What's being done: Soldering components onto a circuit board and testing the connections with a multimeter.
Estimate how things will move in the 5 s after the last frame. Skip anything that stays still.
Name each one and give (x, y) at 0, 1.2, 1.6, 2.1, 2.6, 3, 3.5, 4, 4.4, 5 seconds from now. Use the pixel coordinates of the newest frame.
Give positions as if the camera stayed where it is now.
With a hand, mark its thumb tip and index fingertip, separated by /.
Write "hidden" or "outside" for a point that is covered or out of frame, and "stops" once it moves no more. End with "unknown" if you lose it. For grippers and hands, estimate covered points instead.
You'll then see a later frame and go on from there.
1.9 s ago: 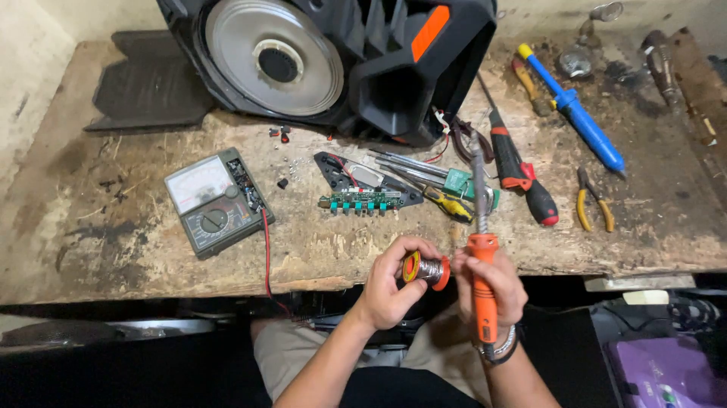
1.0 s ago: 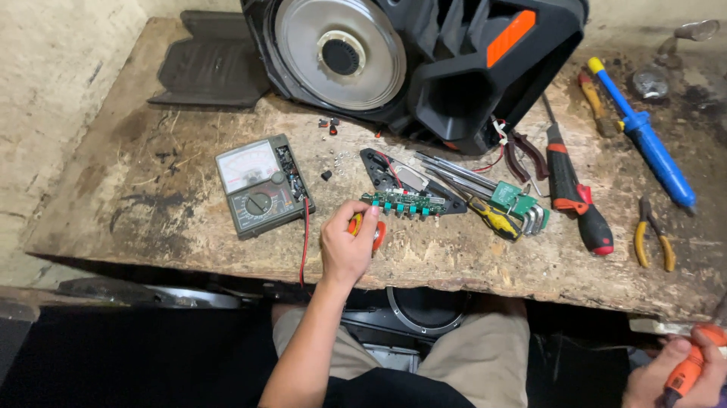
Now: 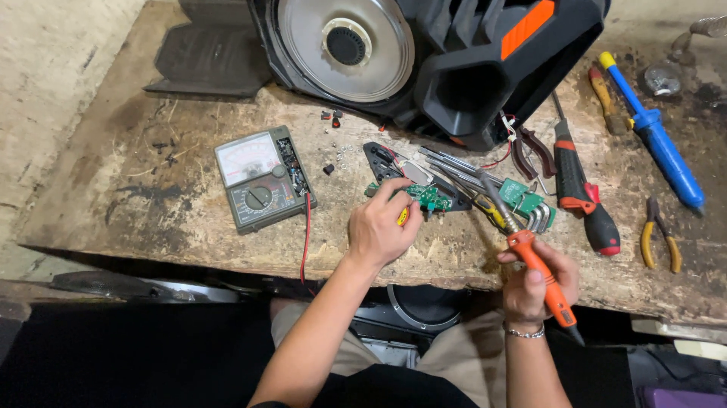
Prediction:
orange soldering iron: (524, 246) (496, 261) (494, 260) (494, 259) (493, 260) (493, 259) (492, 258) (491, 259) (490, 258) (525, 250)
right hand: (536, 271)/(541, 245) (508, 277)/(511, 265) (506, 277)/(509, 262) (505, 276)/(508, 260) (505, 277)/(506, 262) (504, 277)/(505, 262) (503, 278)/(504, 261) (501, 280)/(504, 261) (500, 277)/(502, 260) (522, 286)/(534, 257)

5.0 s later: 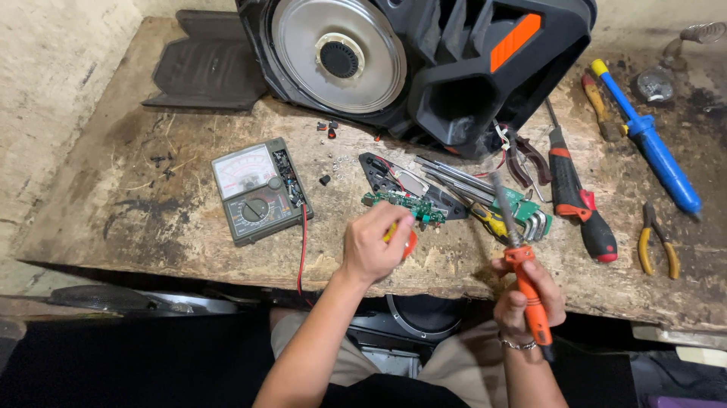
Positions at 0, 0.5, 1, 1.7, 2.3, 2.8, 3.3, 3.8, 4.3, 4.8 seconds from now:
orange soldering iron: (520, 260) (478, 275) (511, 266) (500, 267) (487, 266) (483, 261) (472, 262) stops
yellow and orange solder spool: (400, 237) (426, 302) (365, 213) (389, 228) (393, 207) (394, 213) stops
green circuit board with knobs: (406, 206) (408, 213) (410, 213) (430, 207) (428, 198) (427, 192) stops
left hand: (408, 218)/(413, 220) (452, 300)/(449, 293) (375, 219)/(369, 201) (401, 215)/(397, 215) (409, 200)/(402, 201) stops
right hand: (518, 296)/(530, 266) (464, 283)/(466, 282) (488, 281)/(500, 267) (501, 306)/(504, 271) (490, 301)/(490, 268) (494, 288)/(496, 263) (477, 291)/(482, 269) (472, 288)/(474, 267) stops

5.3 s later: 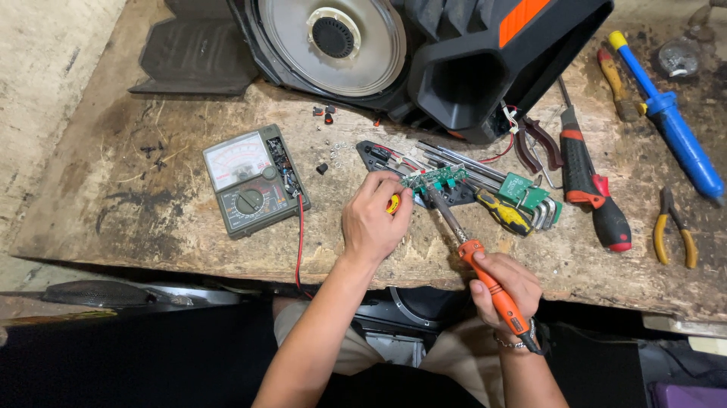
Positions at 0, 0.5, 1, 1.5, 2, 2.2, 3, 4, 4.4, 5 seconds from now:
orange soldering iron: (473, 253) (474, 252) (512, 253) (608, 245) (515, 241) (496, 232) (475, 232) (473, 233) (472, 232) (506, 233)
right hand: (476, 281)/(481, 259) (478, 282)/(482, 259) (520, 288)/(530, 258) (597, 273)/(620, 248) (525, 262)/(536, 244) (504, 248)/(511, 233) (479, 243)/(485, 227) (478, 245)/(485, 232) (479, 246)/(485, 231) (518, 260)/(525, 238)

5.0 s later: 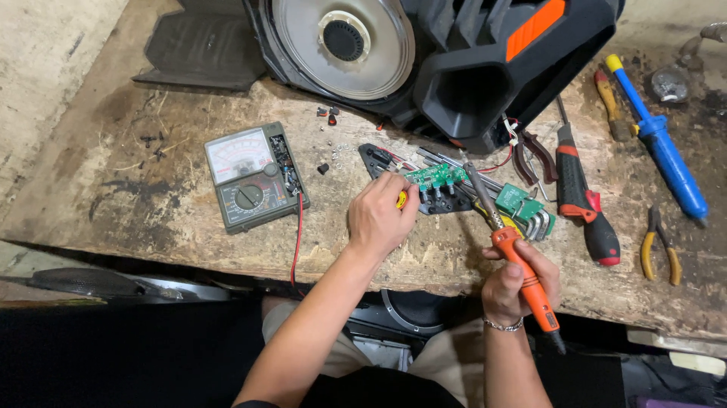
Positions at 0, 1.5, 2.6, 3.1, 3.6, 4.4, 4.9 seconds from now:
orange soldering iron: (507, 241) (513, 250) (525, 255) (509, 250) (497, 247) (488, 247) (486, 248)
yellow and orange solder spool: (402, 199) (437, 260) (418, 207) stops
green circuit board with knobs: (432, 177) (424, 191) (432, 177) stops
left hand: (415, 189)/(408, 195) (462, 256)/(461, 242) (430, 193)/(422, 200) stops
right hand: (518, 268)/(524, 247) (485, 253)/(492, 251) (523, 284)/(536, 254) (510, 263)/(518, 250) (505, 263)/(511, 249) (493, 268)/(501, 251) (485, 271)/(493, 253)

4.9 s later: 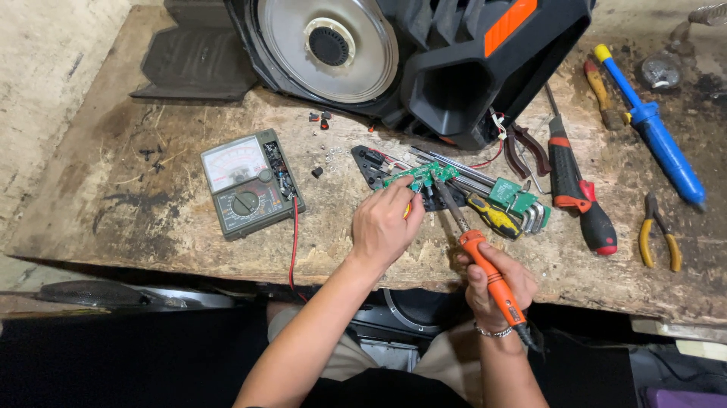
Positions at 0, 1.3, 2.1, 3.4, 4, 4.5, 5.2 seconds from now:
orange soldering iron: (473, 244) (507, 251) (607, 245) (723, 42) (723, 42) hidden hidden
yellow and orange solder spool: (408, 210) (401, 219) (348, 171) stops
green circuit board with knobs: (420, 177) (426, 183) (430, 184) (409, 181) (421, 167) (399, 160) (388, 160)
left hand: (416, 197)/(412, 201) (417, 203)/(415, 209) (421, 207)/(417, 173) (390, 177)/(389, 166) (412, 186)/(407, 165) (385, 171)/(407, 178) (371, 168)/(400, 181)
right hand: (476, 267)/(484, 248) (508, 288)/(518, 258) (596, 263)/(617, 257) (430, 195)/(436, 174) (429, 196)/(426, 179) (438, 196)/(433, 180) (437, 196)/(428, 191)

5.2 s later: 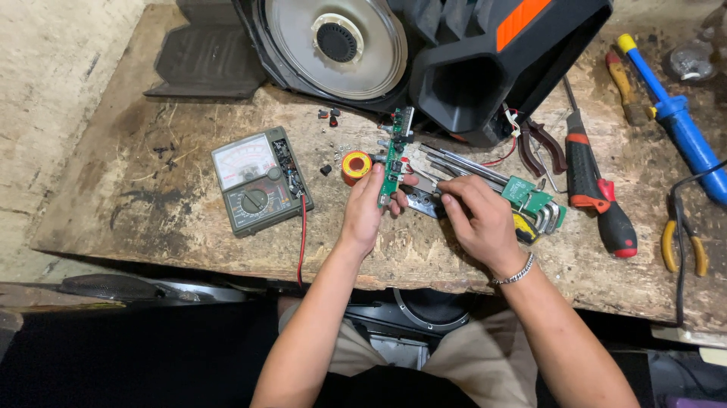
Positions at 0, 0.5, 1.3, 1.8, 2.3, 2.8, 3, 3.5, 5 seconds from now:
green circuit board with knobs: (395, 156) (399, 157) (395, 156) (400, 161) (397, 163) (394, 173) (393, 175) (428, 192) (413, 205)
left hand: (379, 164)/(408, 177) (387, 171)/(406, 174) (369, 168)/(399, 180) (387, 175)/(408, 171) (385, 180)/(405, 168) (398, 194)/(408, 169) (398, 194)/(406, 169) (402, 203)/(408, 174) (392, 232)/(388, 197)
right hand: (445, 193)/(435, 188) (444, 193)/(436, 188) (442, 193)/(432, 188) (442, 193)/(434, 188) (434, 198)/(423, 189) (435, 198)/(422, 190) (436, 198)/(423, 189) (460, 213)/(469, 165) (440, 212)/(433, 183)

